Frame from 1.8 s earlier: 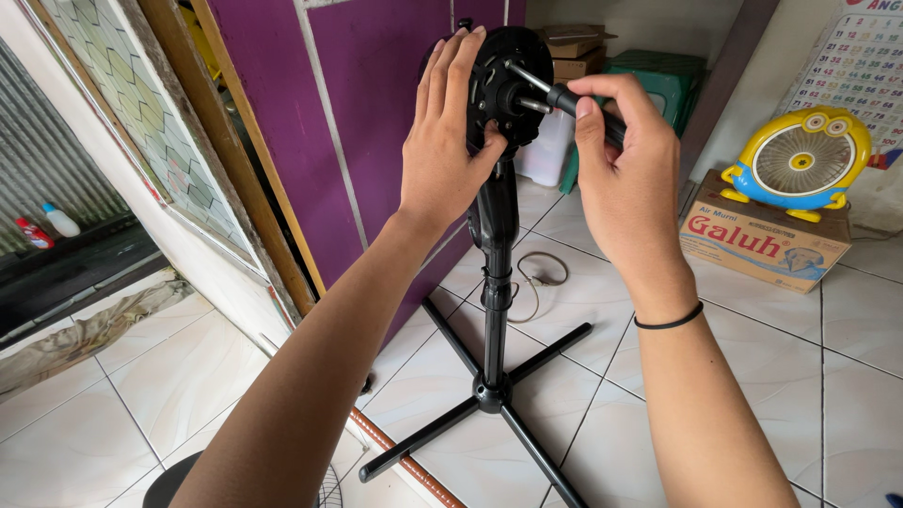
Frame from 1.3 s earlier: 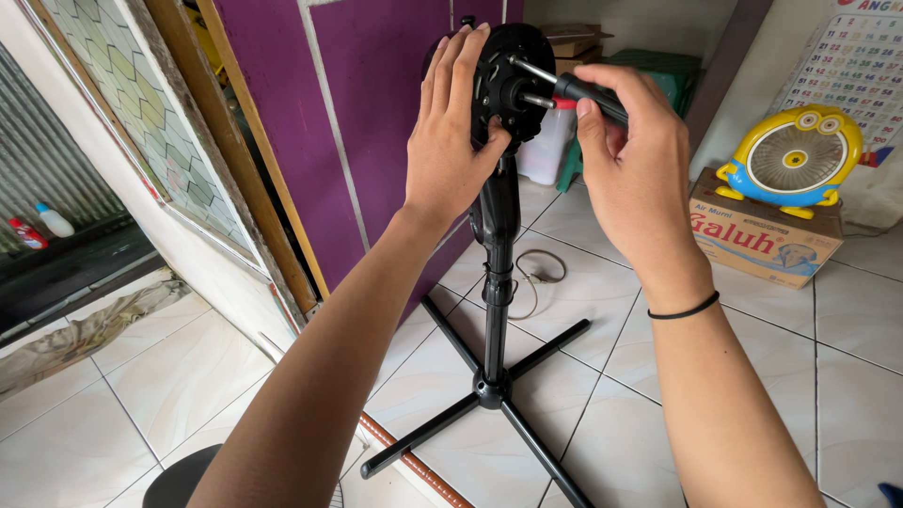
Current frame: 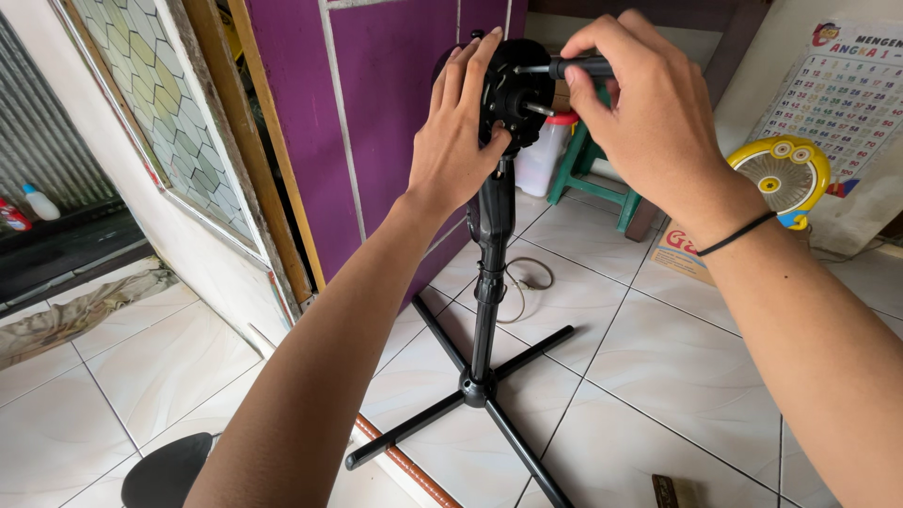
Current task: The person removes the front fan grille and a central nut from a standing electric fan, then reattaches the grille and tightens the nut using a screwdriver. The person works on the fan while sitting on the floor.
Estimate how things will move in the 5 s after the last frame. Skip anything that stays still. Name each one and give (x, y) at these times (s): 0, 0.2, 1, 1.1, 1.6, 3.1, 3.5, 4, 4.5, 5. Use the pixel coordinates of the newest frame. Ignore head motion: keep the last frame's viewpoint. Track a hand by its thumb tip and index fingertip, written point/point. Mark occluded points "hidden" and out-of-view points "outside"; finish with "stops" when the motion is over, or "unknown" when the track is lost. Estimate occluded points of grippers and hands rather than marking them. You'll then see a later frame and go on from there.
right hand: (568, 73)/(576, 58) (569, 65)/(575, 60) (584, 77)/(590, 70) (577, 73)/(583, 66) (589, 63)/(597, 57) (583, 58)/(583, 54) (582, 52)/(578, 27) (576, 58)/(574, 42) (580, 66)/(575, 48) (584, 68)/(576, 50)

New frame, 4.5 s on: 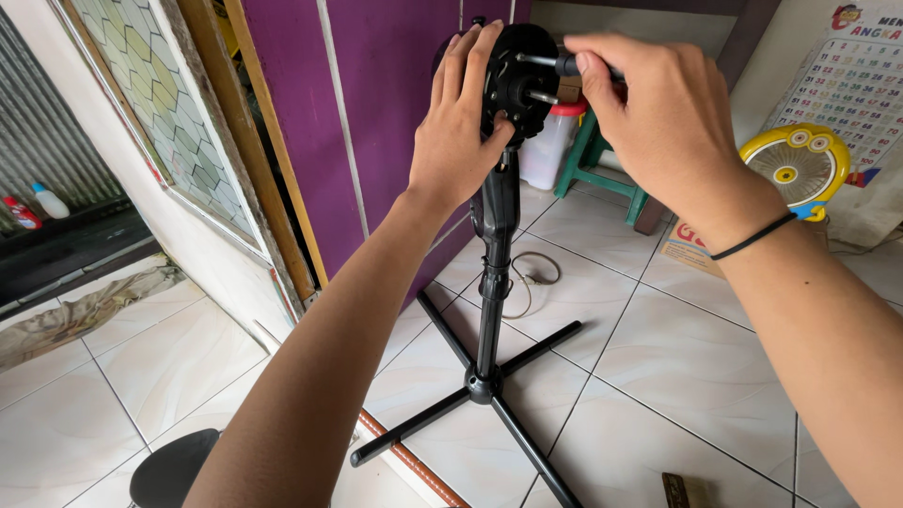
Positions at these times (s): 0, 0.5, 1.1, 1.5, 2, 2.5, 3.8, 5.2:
black-handled screwdriver: (570, 65) (577, 64) (581, 61) (588, 77) (596, 50) (589, 49) (579, 66) (576, 74)
left hand: (495, 122)/(495, 24) (497, 122)/(499, 23) (520, 116)/(545, 68) (519, 105)/(542, 70) (527, 89)/(550, 59) (521, 87)/(546, 59) (508, 87)/(498, 22) (500, 86)/(493, 26)
right hand: (582, 62)/(577, 43) (586, 64)/(578, 46) (594, 59)/(594, 10) (647, 44)/outside (721, 29)/(739, 13) (710, 30)/(727, 26) (585, 60)/(599, 58) (580, 61)/(582, 56)

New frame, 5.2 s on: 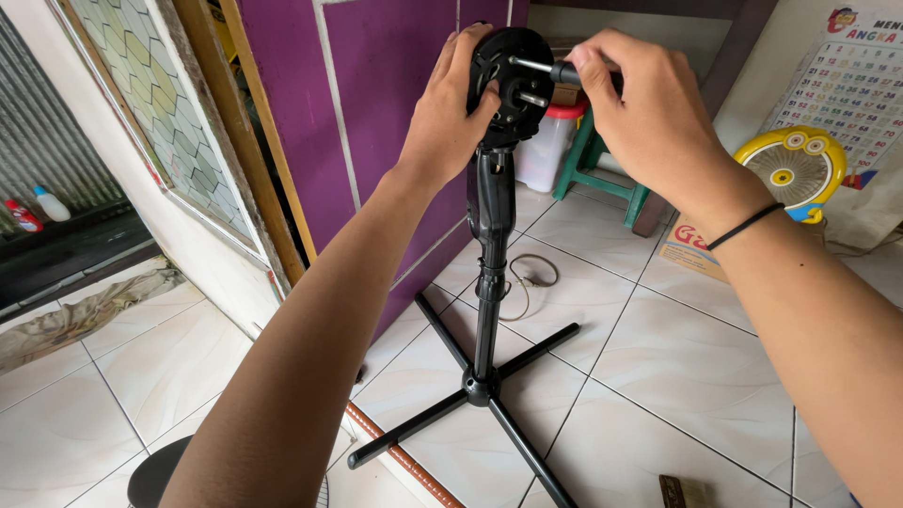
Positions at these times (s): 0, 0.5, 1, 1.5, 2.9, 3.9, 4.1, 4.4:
black-handled screwdriver: (566, 73) (564, 69) (566, 75) (565, 81) stops
right hand: (569, 60)/(572, 56) (576, 60)/(574, 53) (579, 56)/(583, 49) (572, 83)/(576, 74) (575, 82)/(577, 55) (579, 84)/(573, 80) stops

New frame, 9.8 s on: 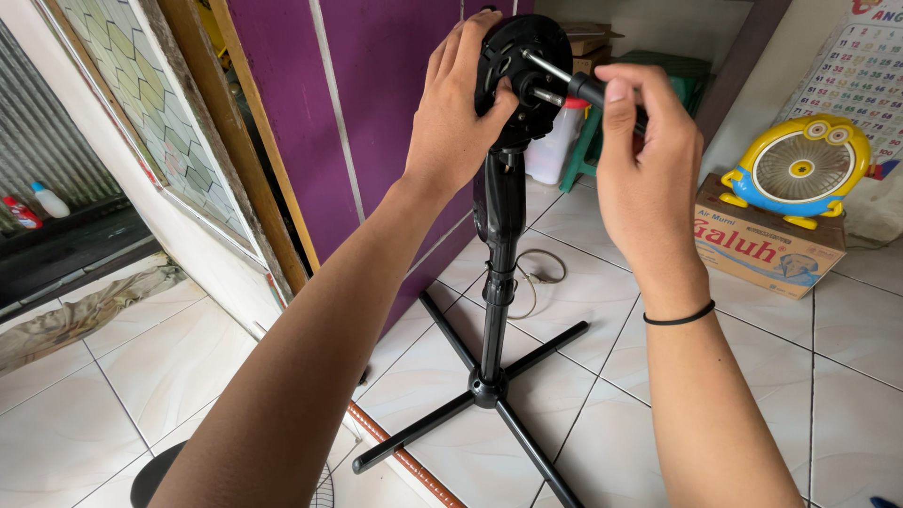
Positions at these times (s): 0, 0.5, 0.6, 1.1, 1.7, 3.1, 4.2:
black-handled screwdriver: (586, 87) (588, 83) (583, 88) (589, 80) (595, 54) stops
left hand: (505, 88)/(495, 16) (505, 87)/(494, 17) (504, 88)/(493, 18) (504, 87)/(494, 12) (504, 81)/(493, 19) (502, 67)/(485, 7) (504, 66)/(488, 6)
right hand: (605, 84)/(598, 73) (604, 90)/(598, 65) (602, 90)/(594, 70) (601, 86)/(599, 59) (614, 50)/(611, 19) (597, 47)/(593, 39) (604, 62)/(602, 48)

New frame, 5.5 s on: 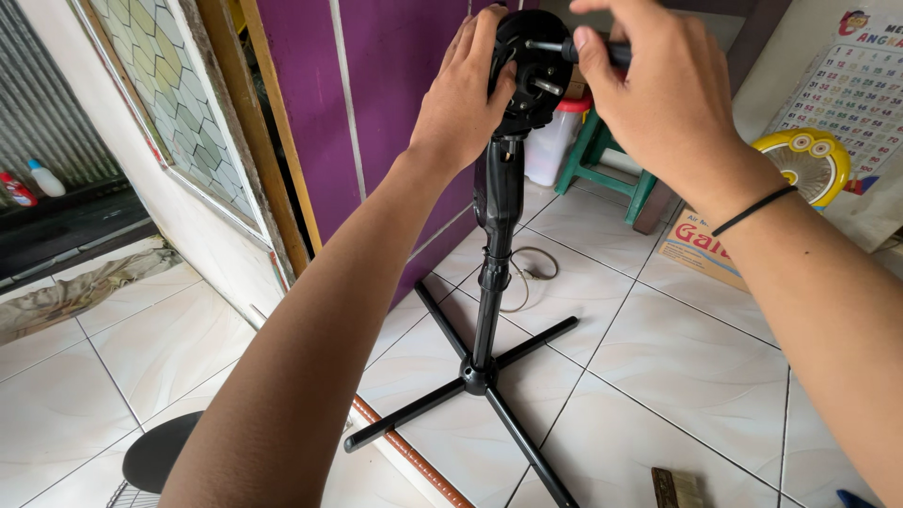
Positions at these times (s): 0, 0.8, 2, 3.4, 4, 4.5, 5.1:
left hand: (509, 67)/(497, 12) (509, 70)/(501, 15) (508, 71)/(500, 18) (507, 72)/(496, 16) (521, 127)/(516, 13) (522, 119)/(509, 13) (516, 123)/(508, 20)
right hand: (583, 40)/(581, 16) (579, 48)/(578, 27) (566, 58)/(573, 39) (580, 46)/(587, 32) (588, 56)/(598, 53) (581, 58)/(590, 50) (577, 56)/(578, 43)

